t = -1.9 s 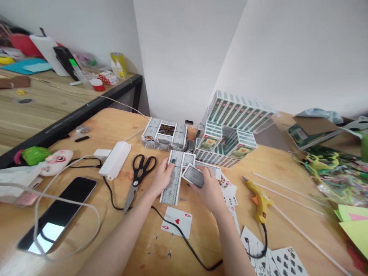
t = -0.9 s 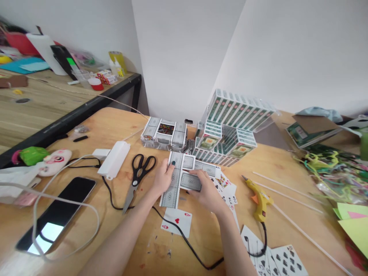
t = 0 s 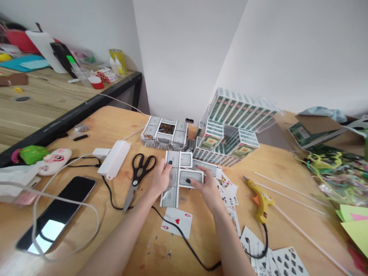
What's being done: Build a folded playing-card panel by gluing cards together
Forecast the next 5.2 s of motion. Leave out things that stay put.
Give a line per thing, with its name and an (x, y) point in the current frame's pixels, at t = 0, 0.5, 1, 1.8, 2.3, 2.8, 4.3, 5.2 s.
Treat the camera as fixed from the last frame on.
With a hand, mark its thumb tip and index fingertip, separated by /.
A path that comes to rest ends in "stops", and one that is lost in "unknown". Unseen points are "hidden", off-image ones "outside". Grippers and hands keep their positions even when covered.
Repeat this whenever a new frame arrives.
folded playing-card panel: (172, 179) (172, 178) (172, 180) (171, 180) (176, 171) (178, 172) stops
left hand: (169, 165)/(166, 169) (172, 163)/(167, 170) (172, 165)/(167, 172) (171, 165)/(167, 171) (174, 164)/(171, 170) (177, 166)/(175, 171) stops
right hand: (190, 179)/(197, 167) (189, 176)/(194, 178) (188, 183)/(192, 178) (185, 181)/(189, 180) (193, 174)/(192, 174) (194, 175)/(196, 182) (190, 174)/(190, 182) (190, 174)/(189, 182)

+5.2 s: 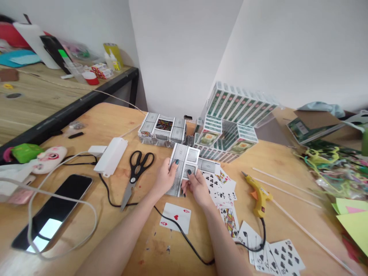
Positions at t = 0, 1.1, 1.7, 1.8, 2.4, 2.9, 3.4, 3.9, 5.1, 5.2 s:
folded playing-card panel: (178, 169) (178, 169) (171, 161) (171, 161) (174, 159) (173, 159) (176, 156) (168, 155) (176, 158) (176, 158)
gray-backed playing card: (190, 172) (190, 171) (183, 159) (183, 158) (186, 156) (184, 156) (187, 160) (180, 153) (186, 161) (186, 161)
ace of hearts card: (175, 218) (175, 218) (175, 218) (169, 217) (194, 175) (195, 176) (189, 184) (186, 175) (186, 180) (186, 180)
left hand: (176, 163)/(174, 169) (176, 163)/(175, 168) (169, 158)/(170, 159) (170, 158)/(171, 157) (173, 157)/(173, 155) (172, 157)/(173, 155) (174, 159)/(175, 159) (166, 155)/(167, 152) (172, 160)/(173, 157) (172, 160)/(173, 157)
right hand: (188, 171)/(187, 178) (188, 170)/(187, 178) (184, 215)/(180, 201) (181, 216)/(177, 201) (192, 181)/(196, 182) (191, 180)/(198, 169) (190, 180)/(185, 174) (186, 171)/(188, 173) (183, 178)/(184, 179) (182, 179)/(183, 180)

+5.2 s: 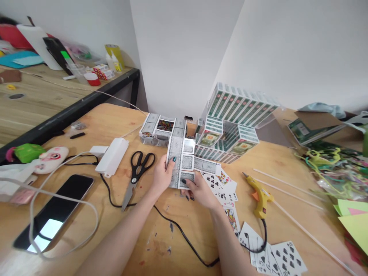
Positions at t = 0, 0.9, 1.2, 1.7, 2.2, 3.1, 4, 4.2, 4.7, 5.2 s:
folded playing-card panel: (177, 159) (177, 159) (174, 163) (173, 167) (172, 172) (171, 174) (170, 177) stops
gray-backed playing card: (187, 162) (187, 162) (186, 162) (183, 167) (183, 172) (182, 173) (181, 175) (181, 177) stops
ace of hearts card: (187, 180) (185, 180) (185, 181) (182, 185) (180, 191) (180, 192) (179, 196) (177, 198) stops
folded gray-backed card strip: (206, 166) (206, 166) (206, 166) (204, 166) (203, 169) (195, 187) (196, 185) stops
right hand: (183, 179)/(184, 180) (181, 181)/(182, 184) (181, 182)/(183, 183) (210, 169)/(210, 165) (202, 174)/(210, 163) (192, 179)/(193, 178) (196, 171)/(196, 167) stops

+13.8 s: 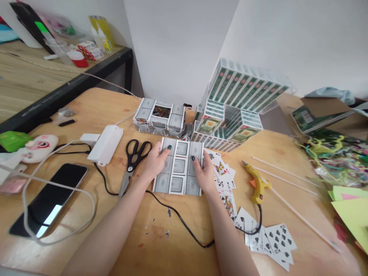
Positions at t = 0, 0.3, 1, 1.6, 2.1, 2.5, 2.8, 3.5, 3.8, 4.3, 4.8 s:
folded playing-card panel: (170, 165) (169, 165) (169, 165) (169, 165) (168, 162) (167, 161) (169, 159) (171, 155) (177, 145) stops
gray-backed playing card: (179, 166) (180, 165) (179, 166) (179, 165) (177, 161) (177, 160) (179, 158) (181, 156) (187, 152) stops
ace of hearts card: (177, 184) (177, 184) (177, 184) (177, 184) (178, 179) (177, 179) (178, 176) (179, 172) (183, 169) stops
folded gray-backed card strip: (194, 169) (195, 169) (195, 169) (194, 168) (192, 162) (192, 160) (193, 159) (198, 156) (204, 154) stops
left hand: (170, 148)/(170, 147) (169, 149)/(169, 148) (169, 149)/(169, 149) (170, 148)/(170, 147) (165, 145)/(164, 143) (165, 146)/(163, 145) (170, 151)/(167, 144) (168, 156)/(166, 146) (178, 164)/(176, 151) stops
right hand: (195, 157)/(197, 146) (195, 157)/(196, 147) (195, 157)/(196, 147) (195, 157)/(196, 147) (187, 166)/(192, 148) (184, 167)/(191, 149) (186, 165)/(195, 148) (195, 160)/(200, 148) (200, 158)/(210, 146) (196, 158)/(203, 146) (198, 158)/(201, 149)

